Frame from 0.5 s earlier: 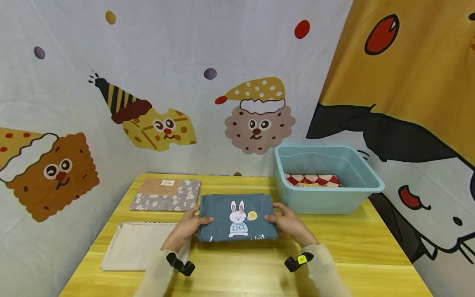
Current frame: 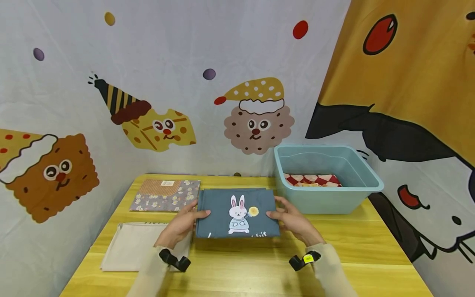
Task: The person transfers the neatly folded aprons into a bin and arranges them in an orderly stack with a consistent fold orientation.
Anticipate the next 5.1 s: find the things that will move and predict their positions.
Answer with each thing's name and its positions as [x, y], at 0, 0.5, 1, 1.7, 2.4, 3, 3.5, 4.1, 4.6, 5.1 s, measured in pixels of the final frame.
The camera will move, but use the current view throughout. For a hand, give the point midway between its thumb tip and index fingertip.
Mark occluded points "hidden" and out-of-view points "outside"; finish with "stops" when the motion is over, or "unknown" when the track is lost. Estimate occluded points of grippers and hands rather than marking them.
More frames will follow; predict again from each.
blue folded apron with rabbit print: [237, 213] [239, 207] [247, 201] [267, 187] [286, 178] [302, 173] [315, 167] [323, 162] [327, 160] [312, 180]
left hand: [208, 205] [206, 199] [212, 190] [229, 175] [249, 166] [267, 160] [278, 157] [287, 153] [291, 152] [280, 147]
right hand: [270, 205] [274, 198] [283, 191] [302, 178] [321, 171] [337, 166] [348, 161] [357, 157] [362, 155] [361, 157]

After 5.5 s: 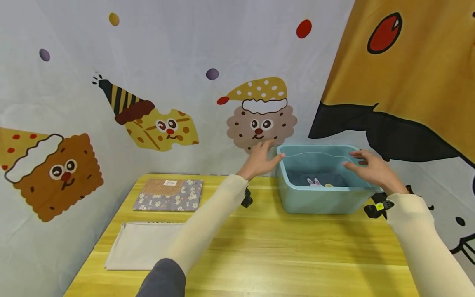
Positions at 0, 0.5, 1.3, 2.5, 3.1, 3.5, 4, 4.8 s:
left hand: [280, 148] [269, 156] unknown
right hand: [350, 158] [328, 159] [302, 170] unknown

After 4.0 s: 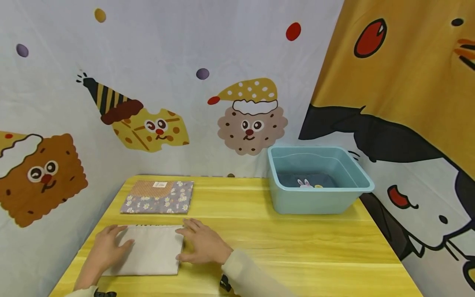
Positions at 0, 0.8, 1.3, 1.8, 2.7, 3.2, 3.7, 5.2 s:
off-white folded apron: [140, 250] [144, 250] [155, 247] [171, 245] [198, 241] [206, 239] [218, 237] [242, 237]
left hand: [130, 235] [132, 240] [142, 238] [157, 236] [183, 232] [193, 230] [206, 228] [223, 226]
right hand: [176, 245] [167, 259] [179, 258] [195, 255] [220, 251] [231, 249] [243, 249] [265, 242]

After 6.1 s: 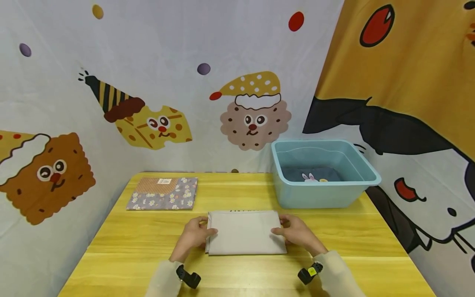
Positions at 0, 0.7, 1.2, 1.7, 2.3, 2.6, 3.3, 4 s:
off-white folded apron: [246, 233] [247, 232] [247, 231] [249, 226] [252, 217] [258, 211] [278, 190] [300, 175]
left hand: [213, 226] [216, 231] [217, 225] [216, 218] [217, 209] [221, 201] [241, 179] [264, 165]
right hand: [277, 225] [279, 229] [280, 227] [282, 220] [289, 209] [296, 204] [316, 184] [337, 170]

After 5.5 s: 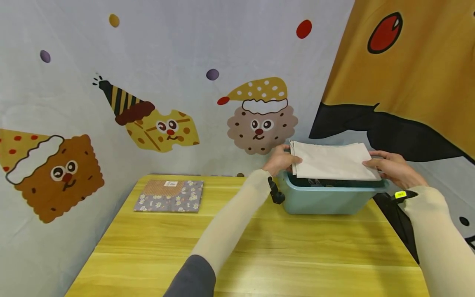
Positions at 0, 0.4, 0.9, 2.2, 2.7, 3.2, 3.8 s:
off-white folded apron: [332, 161] [318, 180] stops
left hand: [299, 155] [290, 148] [288, 148] [249, 164] [230, 166] [205, 165] [185, 172]

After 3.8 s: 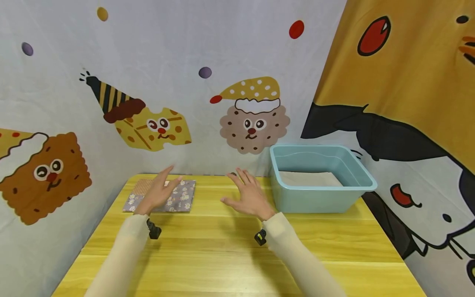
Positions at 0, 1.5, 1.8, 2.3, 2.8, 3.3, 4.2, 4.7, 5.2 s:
purple floral folded apron: [161, 196] [162, 196] [165, 197] [174, 200] [181, 202] [188, 206] [203, 212] [210, 215] [218, 218]
left hand: [176, 171] [153, 193] [156, 196] [166, 198] [173, 202] [182, 206] [195, 213] [203, 215] [211, 220]
right hand: [225, 187] [183, 217] [186, 217] [192, 213] [201, 215] [210, 219] [225, 226] [232, 231] [241, 234]

